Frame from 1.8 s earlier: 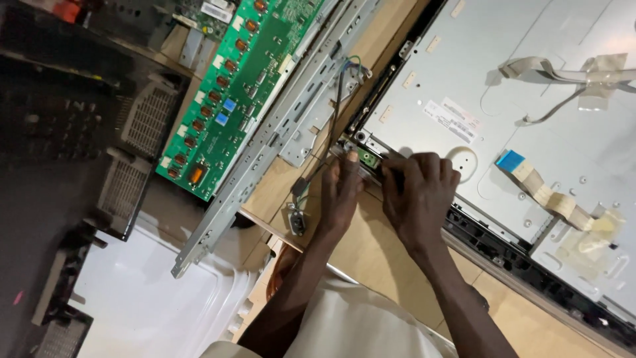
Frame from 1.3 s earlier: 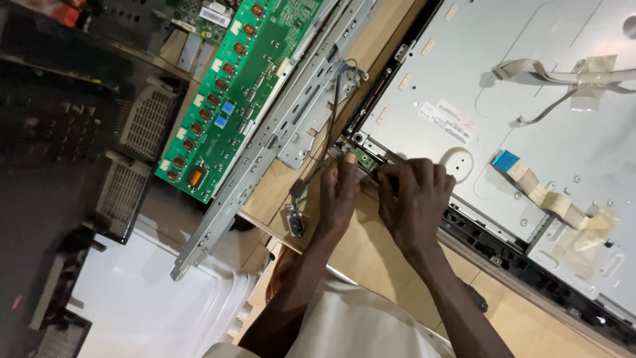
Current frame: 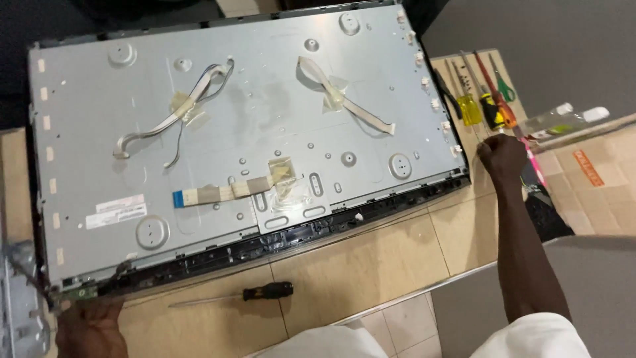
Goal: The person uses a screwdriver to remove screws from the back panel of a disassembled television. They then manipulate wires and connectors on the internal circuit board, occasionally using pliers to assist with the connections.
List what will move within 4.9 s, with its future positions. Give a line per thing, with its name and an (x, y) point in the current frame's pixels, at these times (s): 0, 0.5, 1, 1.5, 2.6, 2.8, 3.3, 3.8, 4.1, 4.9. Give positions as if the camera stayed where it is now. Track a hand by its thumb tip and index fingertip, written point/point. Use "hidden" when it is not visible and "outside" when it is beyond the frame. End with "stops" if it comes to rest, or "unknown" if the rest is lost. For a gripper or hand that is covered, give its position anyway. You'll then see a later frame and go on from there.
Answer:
thin metal pick tool: hidden hidden hidden (118, 226) (65, 260) (66, 259) (78, 294) (61, 323) (81, 332) hidden
left hand: (72, 301)/(83, 312) (67, 303)/(80, 314) (67, 303)/(83, 303) (77, 297)/(98, 294) (60, 300)/(81, 280) (60, 300)/(80, 281) (69, 300)/(91, 280) (68, 304)/(91, 286) (75, 299)/(98, 283) (77, 301)/(97, 282)
right hand: (481, 148)/(485, 153) (482, 153)/(498, 165) (439, 177)/(431, 189) (99, 257)/(116, 259) (42, 293)/(50, 282) (45, 291)/(55, 281) (50, 309)/(63, 304) (39, 323)/(47, 329) (59, 332)/(73, 331) (60, 322)/(77, 323)

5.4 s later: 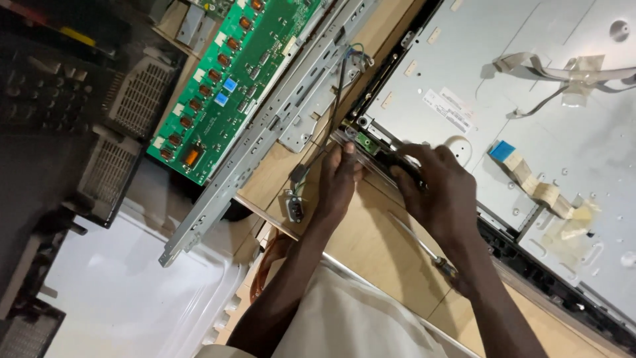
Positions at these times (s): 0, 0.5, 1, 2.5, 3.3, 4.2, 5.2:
thin metal pick tool: hidden hidden (393, 157) (391, 154) (396, 145) (380, 146) (388, 136)
left hand: (348, 149)/(359, 147) (348, 151)/(356, 143) (348, 154)/(357, 147) (356, 161)/(352, 178) (350, 141)/(356, 130) (346, 135)/(357, 129) (349, 146)/(353, 135)
right hand: (398, 172)/(399, 151) (385, 153)/(383, 145) (385, 160)/(386, 155) (380, 166)/(385, 162) (390, 156)/(392, 153) (364, 153)/(376, 151) (364, 144)/(371, 135)

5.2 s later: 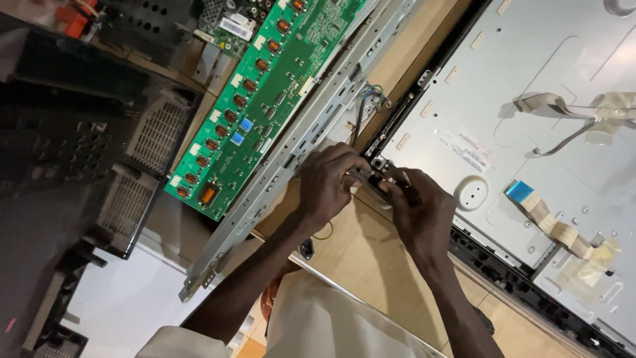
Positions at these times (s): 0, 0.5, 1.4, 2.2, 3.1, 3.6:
thin metal pick tool: (403, 177) (411, 177) (396, 179) (385, 160) (401, 161) hidden
left hand: (362, 180)/(367, 171) (364, 177)/(367, 170) (356, 182)/(367, 169) (375, 194)/(360, 154) (372, 182)/(360, 174) (371, 185)/(363, 186)
right hand: (379, 183)/(386, 174) (380, 183)/(388, 181) (370, 181)/(380, 178) (377, 174)/(384, 167) (368, 174)/(363, 166) (372, 144)/(365, 128)

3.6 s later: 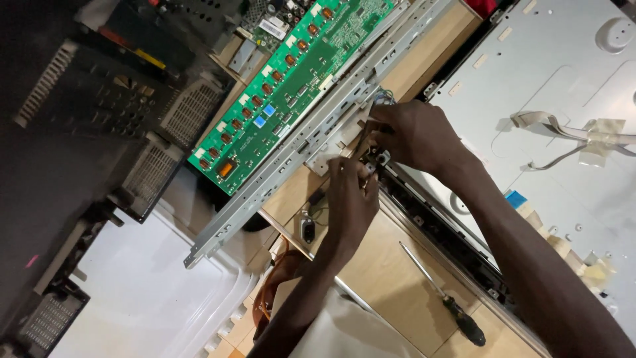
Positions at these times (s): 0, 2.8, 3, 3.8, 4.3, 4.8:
small green circuit board with black cable: (369, 167) (367, 152) stops

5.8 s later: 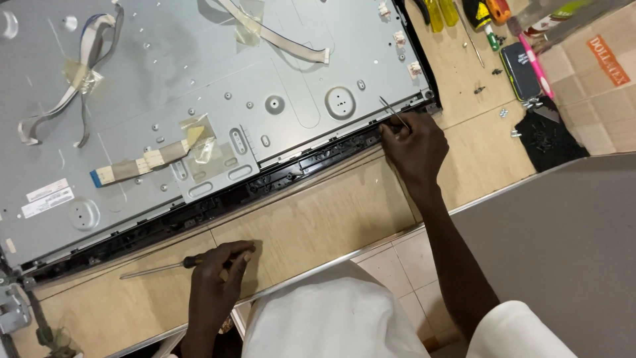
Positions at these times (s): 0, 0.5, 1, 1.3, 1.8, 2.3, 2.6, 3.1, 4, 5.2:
black and yellow handled screwdriver: (185, 263) (185, 263) (185, 263) (185, 263) (185, 263) (185, 263) (191, 265) outside outside outside
thin metal pick tool: (395, 113) (423, 148) (453, 184) (387, 180) (332, 194) (325, 195) stops
small dark clip: hidden (456, 115) (476, 125) (476, 125) (476, 125) hidden hidden hidden hidden hidden
left hand: (247, 254)/(252, 244) (234, 259)/(240, 248) (239, 258)/(247, 249) (244, 266)/(252, 257) (187, 316)/(193, 303) (34, 351)/(41, 340) outside outside outside outside
right hand: (386, 129)/(394, 126) (448, 117)/(450, 112) (446, 184)/(441, 167) (400, 185)/(394, 182) (342, 198)/(341, 193) (234, 266)/(219, 244) (221, 272)/(213, 252) outside outside outside

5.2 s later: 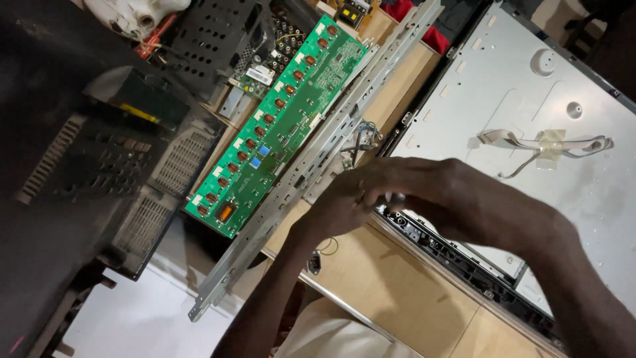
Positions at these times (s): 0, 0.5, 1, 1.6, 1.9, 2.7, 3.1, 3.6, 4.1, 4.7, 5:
black and yellow handled screwdriver: (394, 201) (395, 136) (366, 162) (391, 176) (403, 182) (409, 173) (412, 168) (400, 176) (402, 160) hidden hidden
left hand: (384, 196)/(394, 174) (392, 169)/(400, 155) (363, 178)/(376, 152) (375, 161)/(364, 162) (421, 177)/(395, 173) (388, 175)/(413, 160) (400, 176)/(395, 161) (401, 187)/(393, 156) (405, 173)/(396, 154) (387, 178)/(383, 170) (391, 176)/(381, 150)
right hand: (391, 201)/(363, 199) (396, 141)/(417, 128) (422, 160)/(382, 154) (412, 181)/(357, 185) (402, 197)/(425, 184) (422, 187)/(380, 173) (434, 197)/(410, 181) (442, 180)/(394, 173) (413, 195)/(406, 171) (429, 192)/(385, 188) (387, 181)/(394, 177)

